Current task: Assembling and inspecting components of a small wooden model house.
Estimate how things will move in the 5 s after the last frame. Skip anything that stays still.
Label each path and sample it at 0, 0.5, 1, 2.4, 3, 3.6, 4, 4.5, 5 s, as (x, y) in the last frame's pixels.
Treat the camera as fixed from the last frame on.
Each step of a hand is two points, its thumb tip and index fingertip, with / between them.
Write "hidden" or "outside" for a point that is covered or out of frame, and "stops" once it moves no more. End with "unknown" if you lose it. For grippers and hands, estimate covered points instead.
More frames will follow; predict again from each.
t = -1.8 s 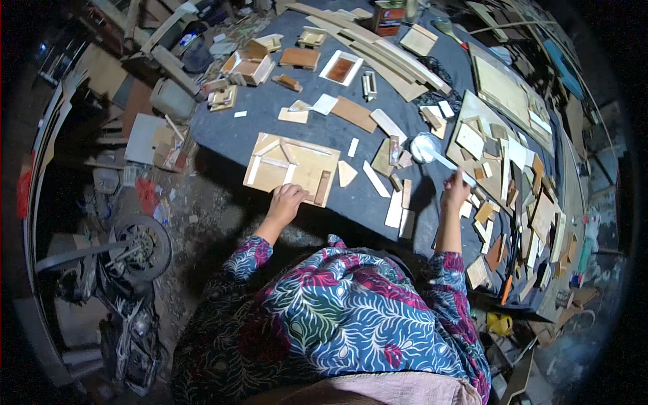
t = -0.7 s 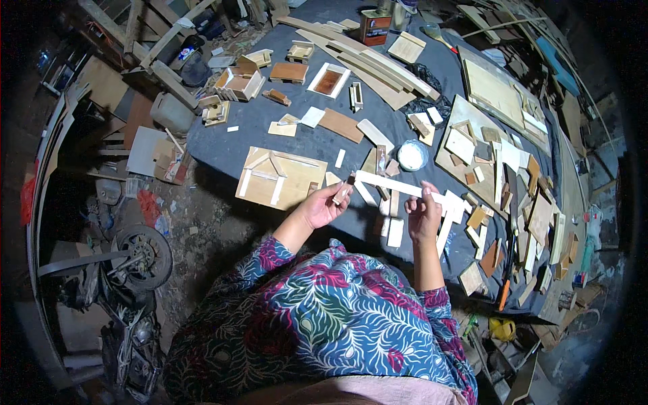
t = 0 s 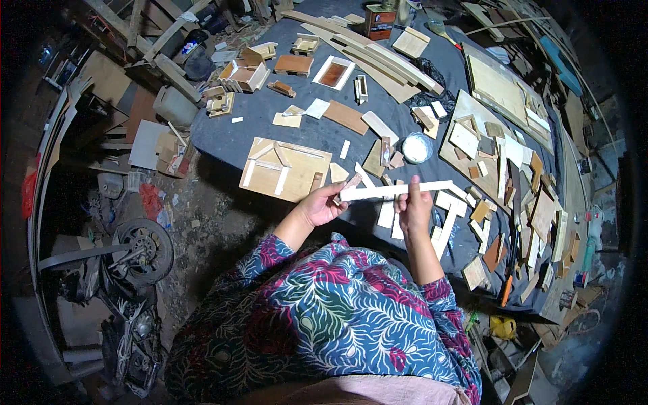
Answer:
long pale wooden glue stick: (397, 189) (409, 179) (395, 180) (422, 202) (421, 202) (422, 204) (423, 204) (426, 205) (429, 206)
short brown wooden strip: (347, 187) (344, 190) (329, 197) (293, 199) stops
left hand: (340, 182)/(353, 181) (336, 184)/(351, 183) (326, 187)/(338, 189) (292, 199)/(294, 191) (294, 191)/(290, 194) stops
right hand: (416, 176)/(410, 190) (427, 171)/(420, 183) (414, 167)/(409, 180) (443, 199)/(436, 207) (441, 198)/(434, 204) (442, 200)/(436, 207) (443, 201)/(436, 210) (444, 204)/(437, 211) (447, 205)/(440, 210)

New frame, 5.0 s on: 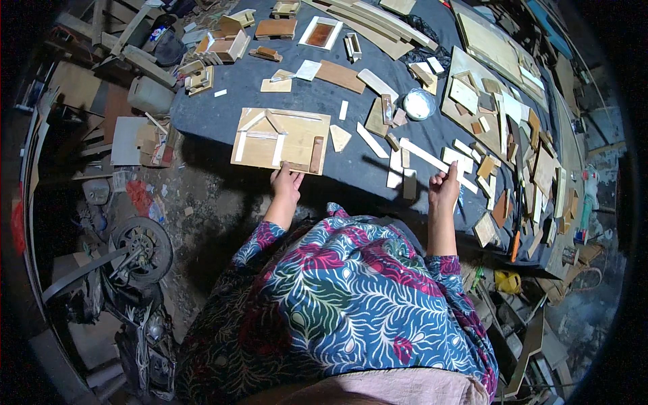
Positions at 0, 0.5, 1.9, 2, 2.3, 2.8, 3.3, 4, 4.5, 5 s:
long pale wooden glue stick: (439, 164) (439, 165) (447, 125) stops
tiny white wooden piece: (220, 93) (220, 93) (220, 93) (220, 93) (220, 93) (220, 93) (220, 93) (223, 92) (247, 96) (290, 127)
left hand: (286, 161)/(286, 162) (286, 161)/(288, 162) (287, 202)/(290, 206) (288, 199)/(290, 204) (287, 194)/(289, 199) (286, 236)/(287, 239) (254, 221)/(258, 223) (228, 95)/(227, 88) (253, 97)/(254, 96) (295, 130)/(298, 128)
right hand: (456, 162)/(450, 168) (457, 164)/(450, 169) (449, 153)/(444, 151) (448, 158)/(443, 158) (452, 162)/(448, 159) (436, 161)/(429, 158) (429, 177)/(420, 174) (396, 190)/(393, 186) (377, 176)/(372, 177) (312, 138)/(311, 138)

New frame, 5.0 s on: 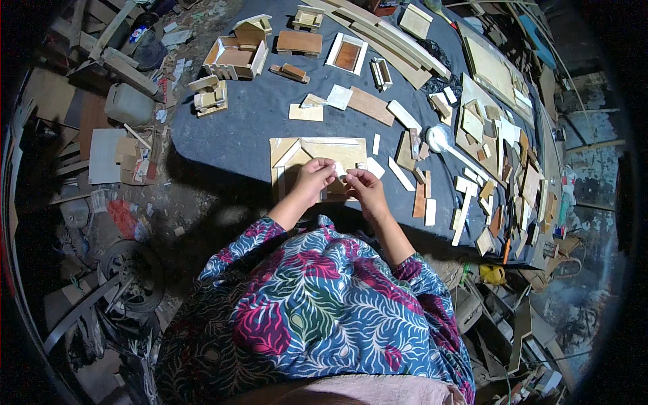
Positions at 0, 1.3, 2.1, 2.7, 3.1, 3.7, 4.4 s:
tiny white wooden piece: (339, 169) (361, 149) (369, 149) (353, 150) (352, 150) (351, 147) (335, 152)
left hand: (332, 165)/(333, 162) (288, 200)/(283, 196) (280, 198)/(276, 194) (276, 193)/(276, 192) stops
right hand: (351, 175)/(348, 174) (356, 154)/(361, 152) (367, 152)/(368, 148) (356, 156)/(359, 151) (356, 156)/(358, 150) (347, 152)/(349, 148) (336, 163)/(333, 158)

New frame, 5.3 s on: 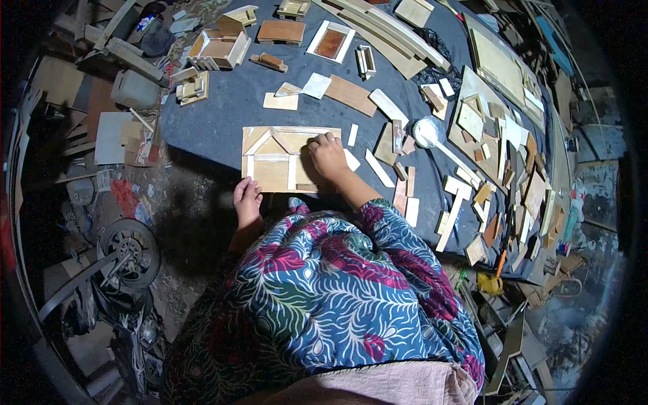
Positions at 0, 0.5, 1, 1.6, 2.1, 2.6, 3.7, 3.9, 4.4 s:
tiny white wooden piece: (312, 142) (314, 142) (340, 157) (370, 175) stops
left hand: (254, 182)/(250, 177) (261, 183)/(257, 178) (295, 197)/(292, 186) (292, 194)/(292, 185) (291, 193)/(291, 184) (292, 193)/(292, 184) (300, 194)/(303, 186) stops
right hand: (315, 153)/(315, 150) (322, 149)/(324, 146) (366, 181)/(367, 178) (356, 189)/(358, 186) (343, 187)/(343, 178) (325, 190)/(324, 179) (335, 181)/(346, 181) (334, 181)/(345, 181) (329, 192)/(330, 183)

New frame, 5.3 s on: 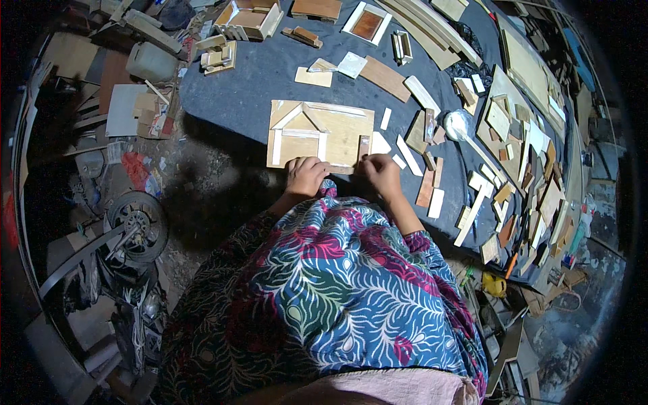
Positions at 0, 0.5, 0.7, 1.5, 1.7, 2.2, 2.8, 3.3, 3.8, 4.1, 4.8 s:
right hand: (365, 165)/(367, 161) (359, 163)/(369, 162) (360, 162)/(370, 163) (363, 164)/(372, 168) (374, 162)/(379, 166) (358, 176)/(359, 168) (358, 177)/(358, 168) (368, 166)/(371, 163) (364, 165)/(370, 167) (362, 166)/(370, 168) (370, 166)/(373, 167)

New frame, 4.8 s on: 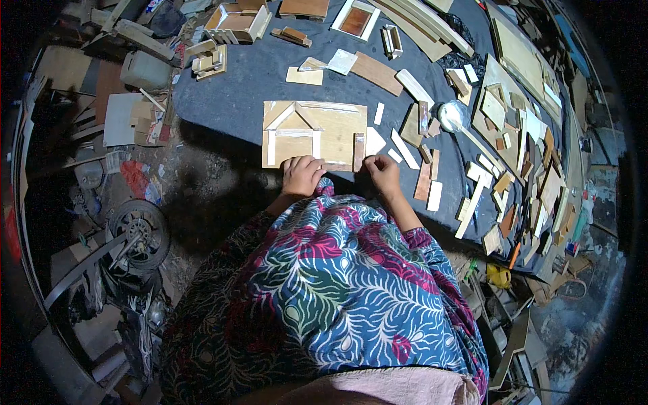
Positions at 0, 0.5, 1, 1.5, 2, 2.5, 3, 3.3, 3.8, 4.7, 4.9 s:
narrow plywood strip: hidden (512, 215) (512, 215) (512, 215) (512, 215) (512, 215) (509, 215) (498, 200) (477, 194) (474, 194) (468, 193)
left hand: (324, 171)/(322, 162) (323, 172)/(322, 165) (323, 175)/(328, 167) (320, 174)/(329, 168) (319, 176)/(322, 163) (299, 159)/(296, 150) (412, 175)/(413, 171) (483, 193)/(478, 184) (482, 191)/(478, 187) (477, 192)/(474, 186) (472, 192)/(469, 186)
right hand: (366, 162)/(369, 163) (358, 169)/(361, 162) (342, 177)/(342, 173) (339, 176)/(340, 174) (351, 176)/(352, 169) (467, 219)/(465, 221) (502, 223)/(502, 222) (497, 215)/(493, 212) (481, 210)/(475, 206) (476, 209)/(470, 207) (468, 211)/(464, 207)

